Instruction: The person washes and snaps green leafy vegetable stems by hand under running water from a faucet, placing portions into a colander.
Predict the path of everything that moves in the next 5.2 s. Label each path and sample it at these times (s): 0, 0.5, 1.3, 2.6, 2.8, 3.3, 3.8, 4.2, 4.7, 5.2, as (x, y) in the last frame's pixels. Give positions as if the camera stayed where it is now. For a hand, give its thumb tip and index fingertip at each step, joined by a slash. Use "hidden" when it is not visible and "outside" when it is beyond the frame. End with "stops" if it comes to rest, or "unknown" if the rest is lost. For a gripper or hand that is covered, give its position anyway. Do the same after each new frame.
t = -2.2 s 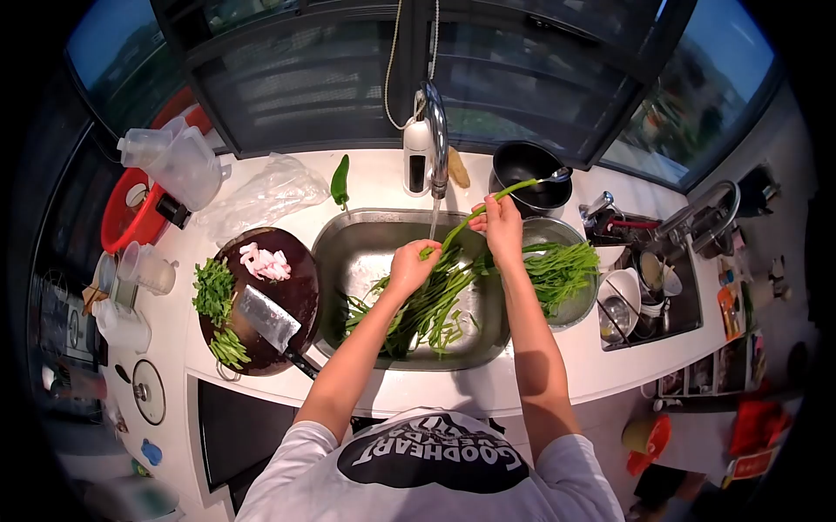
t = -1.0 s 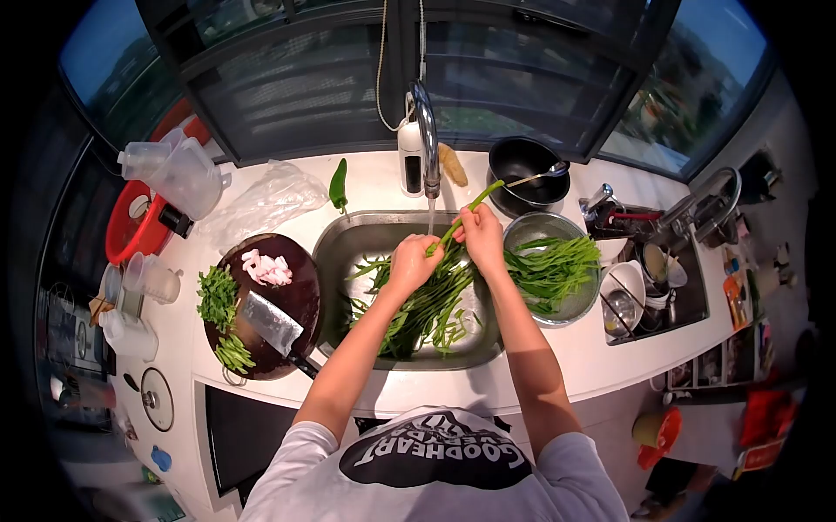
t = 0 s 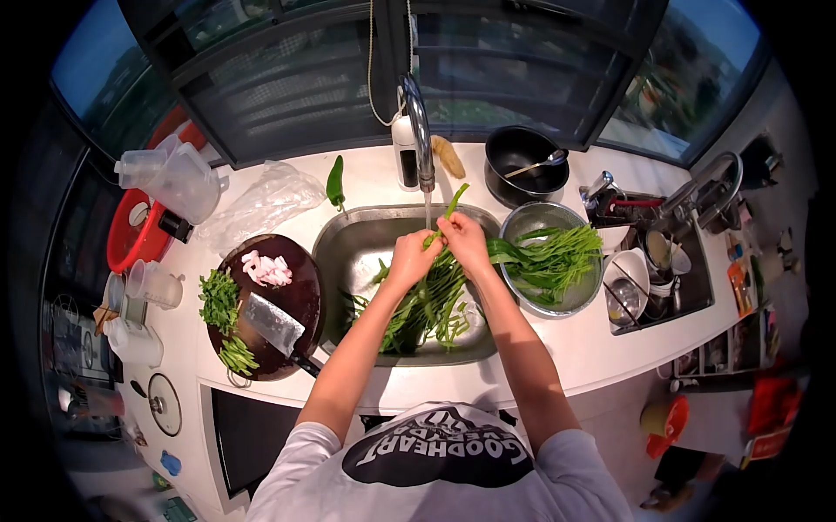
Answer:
bunch of leafy green stems: (438, 232) (431, 258) (411, 261) (444, 223) (448, 221) (449, 223) (450, 223) (450, 227) (439, 229) (451, 239)
left hand: (439, 238)/(436, 240) (414, 232)/(422, 239) (424, 243)/(424, 242) (427, 246)/(427, 240) (431, 247)/(428, 240) (402, 239)/(404, 240) (435, 242)/(431, 236) (411, 236)/(409, 235) (438, 239)/(431, 234) (405, 232)/(411, 232)
right hand: (441, 218)/(441, 230) (442, 227)/(438, 238) (455, 274)/(462, 276) (473, 184)/(473, 192) (477, 185)/(475, 193) (494, 190)/(491, 201) (475, 191)/(477, 202) (477, 197)/(478, 203) (448, 208)/(452, 216) (466, 215)/(465, 224)

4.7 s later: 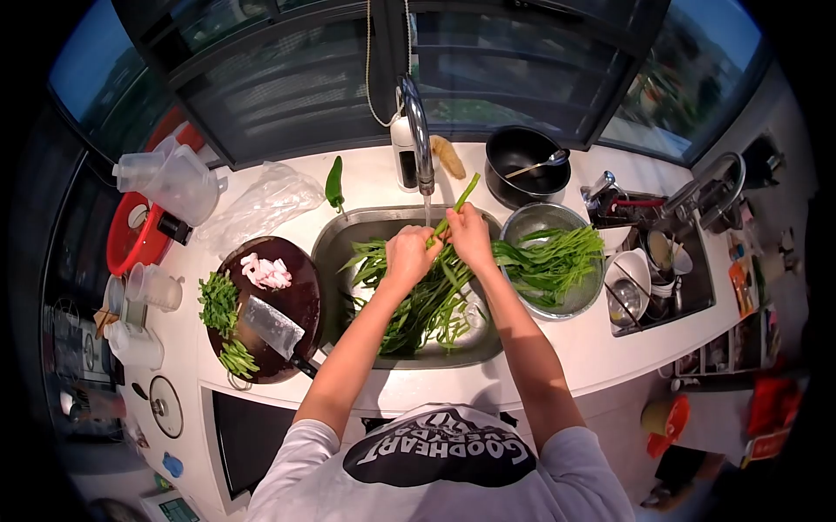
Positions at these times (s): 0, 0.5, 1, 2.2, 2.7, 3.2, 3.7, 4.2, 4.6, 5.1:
bunch of leafy green stems: (439, 231) (451, 241) (425, 236) (542, 253) (531, 244) hidden hidden hidden hidden hidden
bunch of leafy green stems: hidden hidden hidden hidden hidden hidden (432, 264) (438, 259) (431, 249) (448, 222)
left hand: (438, 241)/(431, 236) (405, 234)/(411, 234) (423, 198)/(425, 202) (422, 300)/(426, 295) (373, 281)/(363, 271) (403, 296)/(398, 293) (419, 263)/(416, 253) (415, 233)/(422, 233) (432, 232)/(437, 239) (418, 263)/(411, 263)
right hand: (449, 210)/(452, 218) (466, 217)/(465, 226) (412, 233)/(409, 228) (576, 239)/(573, 236) (447, 257)/(443, 247) (441, 256)/(460, 253) (434, 252)/(439, 249) (452, 234)/(457, 234) (427, 231)/(434, 220) (485, 180)/(484, 182)

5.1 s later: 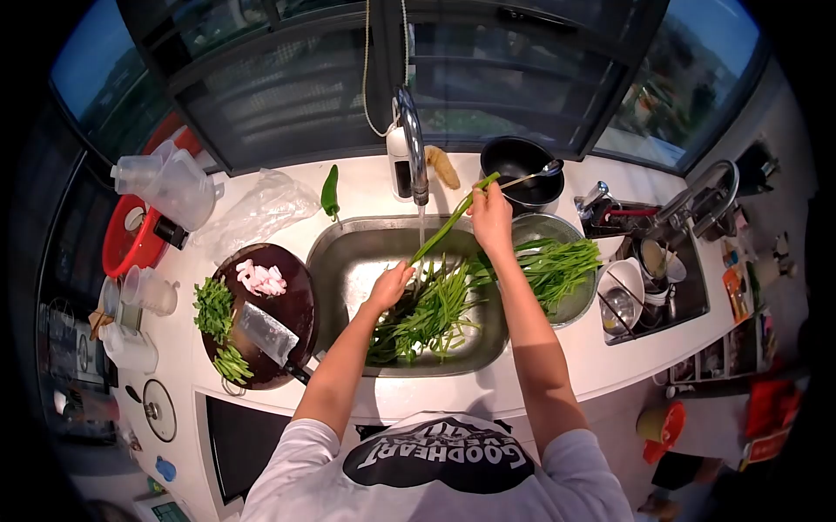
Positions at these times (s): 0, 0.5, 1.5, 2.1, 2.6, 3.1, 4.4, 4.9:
left hand: (411, 272)/(404, 273) (393, 262)/(385, 235) (418, 262)/(413, 260) (379, 240)/(380, 239) (319, 244)/(320, 243) (437, 245)/(436, 239) (429, 242)/(428, 235) (421, 247)/(415, 249)
right hand: (478, 191)/(478, 193) (481, 195)/(484, 201) (473, 202)/(473, 207) (475, 201)/(476, 210) (508, 200)/(509, 209) (489, 197)/(493, 204) (466, 206)/(467, 215) (459, 215)/(457, 224)

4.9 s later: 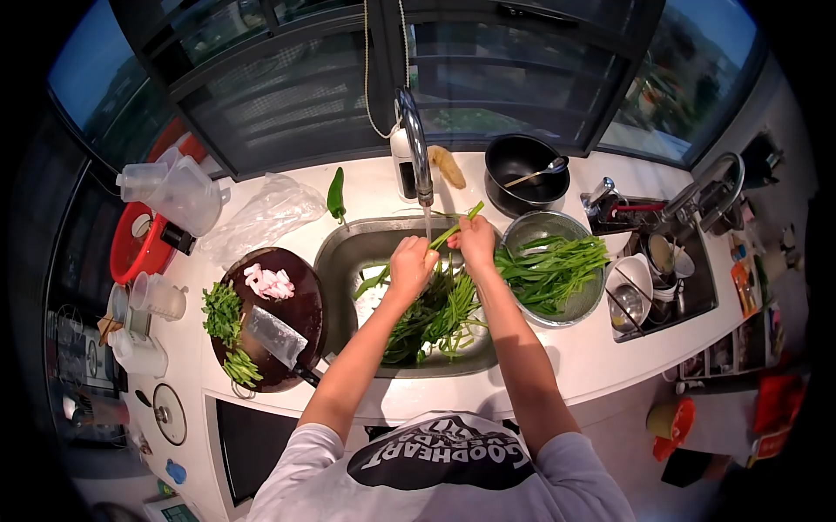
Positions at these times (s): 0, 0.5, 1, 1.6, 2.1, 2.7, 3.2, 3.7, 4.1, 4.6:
bunch of leafy green stems: (441, 239) (436, 242) (434, 253) (424, 274) (407, 244) (413, 278) (415, 264) (426, 264) stops
left hand: (428, 248)/(422, 250) (430, 238)/(432, 238) (435, 243)/(435, 251) (430, 234)/(426, 232) (376, 193)/(380, 191) (422, 253)/(424, 254) (422, 243)/(426, 243) (430, 244)/(433, 245) (430, 246)/(427, 240) (420, 245)/(416, 246)
right hand: (465, 214)/(464, 223) (446, 221)/(443, 225) (435, 236)/(438, 245) (438, 274)/(437, 262) (423, 263)/(423, 268) (437, 277)/(445, 279) (422, 224)/(427, 229) (435, 231)/(438, 238) (443, 227)/(443, 232) (440, 226)/(439, 235)

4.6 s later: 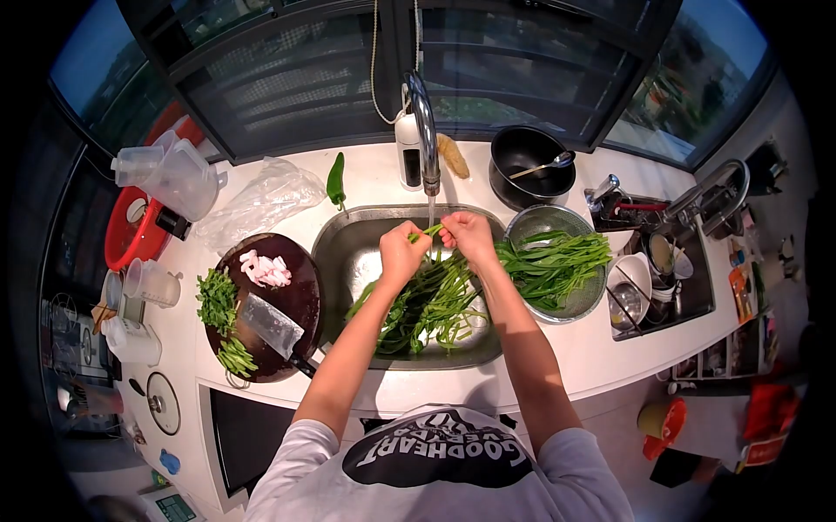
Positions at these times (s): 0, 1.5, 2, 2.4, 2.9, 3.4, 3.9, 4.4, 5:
bunch of leafy green stems: (428, 248) (429, 268) (428, 258) (473, 239) (545, 254) (534, 245) hidden hidden hidden
bunch of leafy green stems: hidden hidden hidden hidden hidden (436, 279) (417, 256) (436, 238) (433, 248)
left hand: (423, 235)/(418, 235) (440, 225)/(438, 230) (436, 230)/(435, 223) (460, 252)/(463, 248) (436, 270)/(437, 268) (447, 298)/(441, 297) (415, 268)/(407, 265) (432, 242)/(429, 240) (423, 234)/(425, 229)
right hand: (444, 216)/(442, 225) (437, 246)/(435, 238) (425, 239)/(428, 232) (488, 211)/(485, 214) (604, 233)/(597, 244) (558, 234)/(561, 246) (425, 221)/(432, 226) (450, 214)/(451, 216) (446, 225)/(450, 232)

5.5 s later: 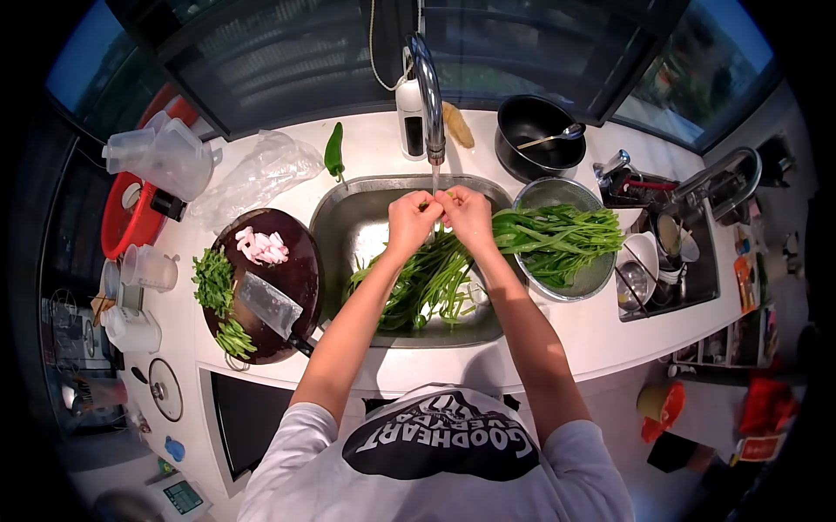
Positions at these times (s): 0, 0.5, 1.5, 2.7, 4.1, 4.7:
bunch of leafy green stems: (434, 228) (394, 255) (433, 218) (426, 232) (409, 251) (426, 241)
left hand: (438, 203)/(432, 209) (397, 230)/(395, 236) (418, 207)/(418, 204) (399, 185)/(404, 187) (417, 234)/(410, 231) (431, 237)/(429, 240)
right hand: (438, 193)/(441, 204) (450, 238)/(453, 241) (463, 175)/(463, 190) (468, 218)/(474, 227) (442, 265)/(448, 274) (444, 202)/(446, 205)

